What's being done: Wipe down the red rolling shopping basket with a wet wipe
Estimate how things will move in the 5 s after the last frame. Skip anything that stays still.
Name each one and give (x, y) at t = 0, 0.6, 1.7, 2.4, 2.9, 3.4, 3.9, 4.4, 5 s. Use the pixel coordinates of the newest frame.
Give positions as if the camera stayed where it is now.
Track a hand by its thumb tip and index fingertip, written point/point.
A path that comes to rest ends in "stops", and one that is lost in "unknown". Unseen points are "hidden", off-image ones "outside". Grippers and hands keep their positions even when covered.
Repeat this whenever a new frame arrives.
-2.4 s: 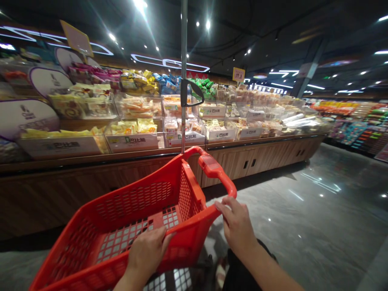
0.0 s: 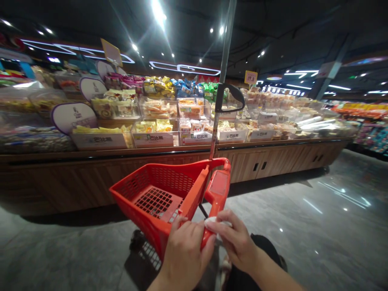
red rolling shopping basket: (170, 202) (168, 207) (157, 218) (153, 222) (157, 216) (156, 219) (161, 212) (162, 211) (160, 209)
white wet wipe: (211, 222) (215, 197) (184, 214) (173, 233) (208, 206) (208, 210) (216, 206) (217, 209) (194, 225)
left hand: (210, 234)/(209, 230) (198, 248)/(193, 242) (169, 290)/(164, 269) (153, 288)/(159, 254) (154, 281)/(158, 255) (145, 270)/(155, 251) (134, 269)/(141, 247) (126, 264)/(133, 244) (188, 245)/(186, 226)
right hand: (223, 232)/(209, 222) (223, 206)/(212, 199) (192, 219)/(180, 219) (185, 249)/(166, 239) (219, 221)/(202, 209) (220, 221)/(206, 209) (230, 216)/(215, 206) (230, 217)/(215, 211) (205, 232)/(191, 224)

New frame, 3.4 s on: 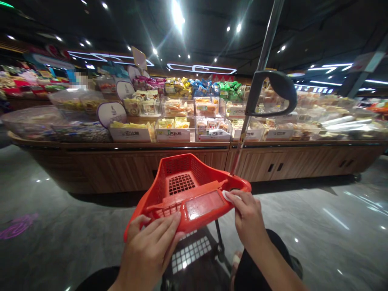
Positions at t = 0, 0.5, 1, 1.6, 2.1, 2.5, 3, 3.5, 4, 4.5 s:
red rolling shopping basket: (184, 195) (186, 191) (187, 190) (187, 187) (189, 185) (192, 183) (190, 182) (190, 182) stops
white wet wipe: (226, 195) (233, 192) (234, 195) (215, 204) (228, 196) (194, 205) (196, 204) (193, 192) (223, 203) (224, 205)
left hand: (179, 229)/(185, 217) (167, 230)/(173, 214) (161, 226)/(167, 211) (210, 218)/(208, 203) (193, 218)/(195, 203) (190, 216)/(192, 203) (191, 219)/(192, 204) (191, 217)/(192, 204) (190, 217)/(191, 204) (187, 218)/(189, 205)
right hand: (237, 205)/(224, 194) (246, 202)/(232, 192) (246, 203)/(233, 196) (224, 211)/(212, 202) (242, 205)/(228, 198) (197, 207)/(188, 204) (202, 205)/(200, 213) (201, 198)/(199, 205) (233, 209)/(221, 207) (230, 209)/(223, 207)

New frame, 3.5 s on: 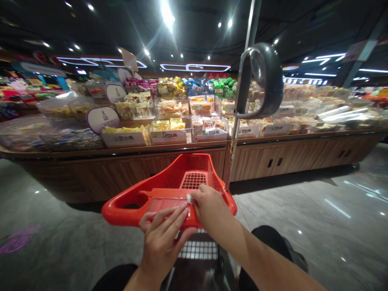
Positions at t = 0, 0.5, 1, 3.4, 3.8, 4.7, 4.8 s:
red rolling shopping basket: (186, 188) (186, 188) (189, 189) (184, 209) (190, 204) (200, 201) (200, 201)
white wet wipe: (190, 198) (222, 208) (224, 210) (199, 262) (215, 224) (200, 211) (203, 208)
left hand: (188, 226)/(188, 212) (187, 226)/(187, 212) (184, 227)/(185, 213) (189, 275)/(186, 276) (187, 260)/(181, 267) (157, 241)/(156, 237) (156, 237)/(159, 228)
right hand: (198, 203)/(197, 212) (233, 213)/(220, 212) (230, 213)/(222, 212) (215, 262)/(202, 252) (214, 226)/(202, 220) (205, 217)/(195, 210) (206, 214)/(196, 209)

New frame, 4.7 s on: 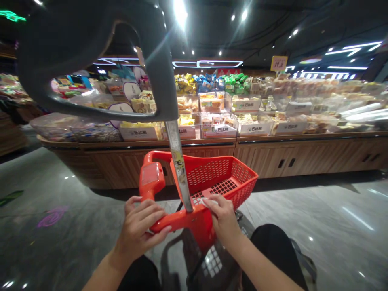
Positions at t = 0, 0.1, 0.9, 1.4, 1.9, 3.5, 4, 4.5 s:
white wet wipe: (206, 202) (209, 199) (199, 197) (169, 193) (172, 178) (172, 182) (177, 154) (177, 155)
left hand: (167, 223)/(166, 220) (166, 219)/(168, 212) (175, 208)/(168, 206) (172, 205)/(164, 204) (170, 205)/(162, 204) (172, 209)/(162, 205) unknown
right hand: (210, 208)/(202, 201) (211, 206)/(202, 199) (203, 199)/(194, 198) (175, 192)/(167, 195) (175, 177)/(171, 179) (173, 180)/(174, 183) (177, 155)/(179, 159) (174, 155)/(175, 152)

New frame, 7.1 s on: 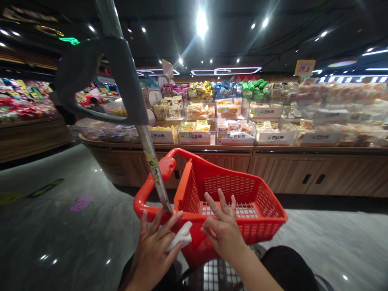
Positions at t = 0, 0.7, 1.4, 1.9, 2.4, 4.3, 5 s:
white wet wipe: (181, 237) (213, 259) (199, 251) (185, 256) (204, 265) (202, 279) (195, 267)
left hand: (182, 240)/(178, 237) (175, 243)/(175, 233) (166, 225)/(161, 213) (181, 245)/(182, 238) (188, 277)/(191, 234) outside/(184, 249) (185, 258)/(199, 283)
right hand: (207, 224)/(207, 230) (211, 253)/(217, 258) (201, 238)/(202, 241) (193, 237)/(191, 232) (208, 222)/(199, 237) (237, 280)/(237, 277) outside/(185, 270)

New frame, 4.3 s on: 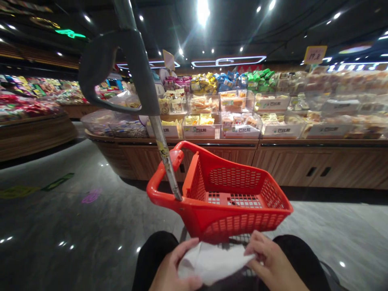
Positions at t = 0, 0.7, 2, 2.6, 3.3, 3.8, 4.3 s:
red rolling shopping basket: (221, 196) (221, 196) (220, 192) (219, 191) (220, 191) (216, 191) (213, 191)
white wet wipe: (213, 261) (208, 251) (215, 203) (202, 200) (216, 202) (222, 202) (254, 204)
left hand: (199, 280)/(195, 235) (198, 243)/(211, 265) (184, 193)/(176, 197) (182, 193)/(176, 198) (182, 192)/(174, 195) unknown
right hand: (246, 263)/(246, 260) (211, 271)/(198, 253) (223, 215)/(213, 200) (208, 209)/(199, 196) (223, 214)/(212, 196) (228, 213)/(219, 196) (260, 212)/(251, 199)

